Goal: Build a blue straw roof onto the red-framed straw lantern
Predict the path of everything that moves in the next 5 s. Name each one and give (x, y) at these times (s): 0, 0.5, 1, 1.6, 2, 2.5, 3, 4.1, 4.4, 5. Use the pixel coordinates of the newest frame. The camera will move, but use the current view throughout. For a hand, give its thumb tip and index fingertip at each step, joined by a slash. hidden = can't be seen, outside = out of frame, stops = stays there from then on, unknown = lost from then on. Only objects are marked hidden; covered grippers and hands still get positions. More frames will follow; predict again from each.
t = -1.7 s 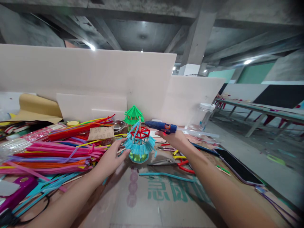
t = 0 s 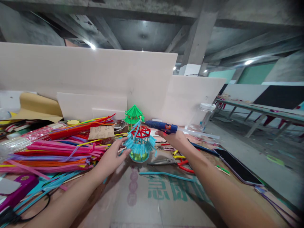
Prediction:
dark blue hot glue gun: (162, 127) (162, 127) (162, 127) (169, 129) (166, 131) (167, 131) (169, 129) stops
long light blue straw: (168, 175) (168, 175) (168, 175) (168, 175) (168, 175) (168, 175) (168, 175) (162, 157) (163, 154) (161, 158)
left hand: (130, 149)/(128, 139) (130, 149)/(128, 139) (130, 149)/(128, 139) (131, 150)/(129, 139) (132, 149)/(129, 139) (132, 150)/(129, 139) (132, 150)/(129, 139) (127, 123)/(127, 121) (135, 118)/(135, 118) (142, 127)/(143, 124)
right hand: (156, 131)/(160, 133) (155, 131)/(160, 133) (157, 132)/(161, 133) (166, 131)/(168, 132) (166, 134)/(168, 133) (168, 136)/(170, 132) (175, 139)/(174, 138) (149, 132)/(151, 135) (149, 131)/(151, 135) (147, 132)/(151, 136)

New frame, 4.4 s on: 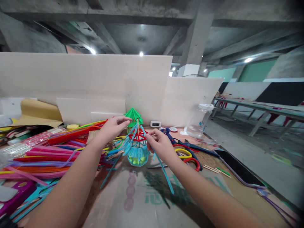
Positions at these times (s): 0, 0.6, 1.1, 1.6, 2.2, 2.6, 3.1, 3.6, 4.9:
long light blue straw: (158, 158) (156, 162) (156, 165) (157, 163) (155, 164) (155, 166) (155, 166) (155, 165) (150, 163)
left hand: (131, 122)/(132, 121) (138, 131)/(139, 127) (139, 131)/(139, 127) (139, 132)/(140, 128) (139, 132)/(141, 128) (139, 132)/(141, 129) (140, 133)/(142, 130) (139, 133)/(141, 130) (142, 134)/(143, 130)

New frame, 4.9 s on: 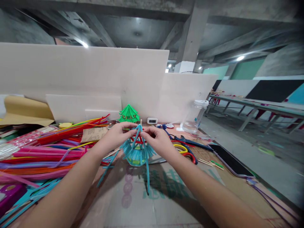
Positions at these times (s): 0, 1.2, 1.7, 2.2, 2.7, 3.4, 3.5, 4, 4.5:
long light blue straw: (147, 160) (145, 164) (139, 162) (144, 163) (137, 158) (136, 158) (136, 158) (135, 159) (130, 155)
left hand: (138, 130)/(140, 126) (139, 131)/(142, 127) (140, 132)/(142, 127) (140, 131)/(142, 128) (137, 129)/(138, 125) (133, 125)/(129, 129) (135, 127)/(130, 131) (137, 138)/(129, 147) (135, 151)/(134, 154)
right hand: (141, 133)/(140, 137) (142, 130)/(141, 135) (142, 131)/(141, 135) (143, 130)/(142, 135) (143, 130)/(142, 133) (142, 133)/(141, 135) (146, 132)/(145, 134) (169, 131)/(172, 129) (165, 136)/(164, 132)

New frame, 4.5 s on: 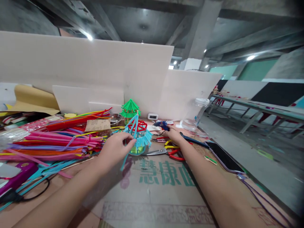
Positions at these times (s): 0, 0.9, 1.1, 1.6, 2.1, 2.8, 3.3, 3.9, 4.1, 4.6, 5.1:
dark blue hot glue gun: (162, 125) (155, 125) (155, 125) (155, 126) (155, 126) (156, 125) (157, 125) (157, 125) (158, 125) (159, 125) (162, 119)
left hand: (135, 141)/(134, 143) (132, 140)/(132, 142) (133, 140)/(132, 142) (132, 139)/(132, 141) (133, 139)/(132, 141) (133, 139)/(132, 141) (133, 139)/(132, 141) (133, 139)/(132, 141) (133, 139)/(132, 141) (133, 139)/(132, 142) (128, 133)/(125, 140)
right hand: (164, 131)/(163, 128) (157, 132)/(157, 129) (157, 134)/(156, 129) (156, 133)/(157, 131) (155, 134)/(157, 132) (155, 133)/(156, 131) (156, 133)/(155, 128) (155, 133)/(157, 131) (156, 133)/(156, 129) (158, 133)/(156, 129) (161, 123)/(163, 124)

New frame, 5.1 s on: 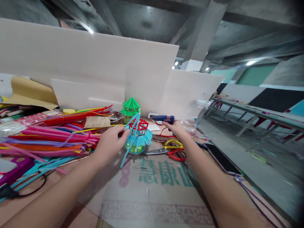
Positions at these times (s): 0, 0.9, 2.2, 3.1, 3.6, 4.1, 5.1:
dark blue hot glue gun: (163, 118) (159, 125) (157, 122) stops
red-framed lantern with blue fringe: (138, 136) (138, 136) hidden (134, 133) stops
long light blue straw: (132, 142) (132, 142) (132, 142) (132, 138) (132, 141) (141, 136) (140, 139)
left hand: (130, 131)/(126, 138) (128, 131)/(125, 125) unknown
right hand: (163, 122)/(164, 123) (163, 130)/(163, 126) (151, 137)/(151, 137) (137, 134)/(135, 137) (133, 134)/(136, 136) (138, 130)/(141, 129) (138, 131)/(139, 130)

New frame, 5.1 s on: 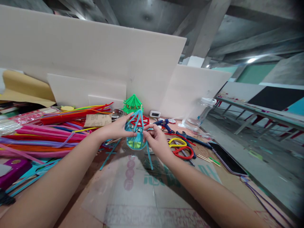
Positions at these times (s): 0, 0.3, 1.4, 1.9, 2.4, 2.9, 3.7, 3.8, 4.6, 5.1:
right hand: (143, 131)/(144, 130) (144, 130)/(145, 130) (141, 131)/(143, 134) (143, 131)/(143, 135) (150, 129)/(147, 127) (149, 132)/(145, 129) (148, 130)/(144, 126) (151, 128)/(146, 123) (151, 126)/(150, 128) (157, 121)/(156, 121)

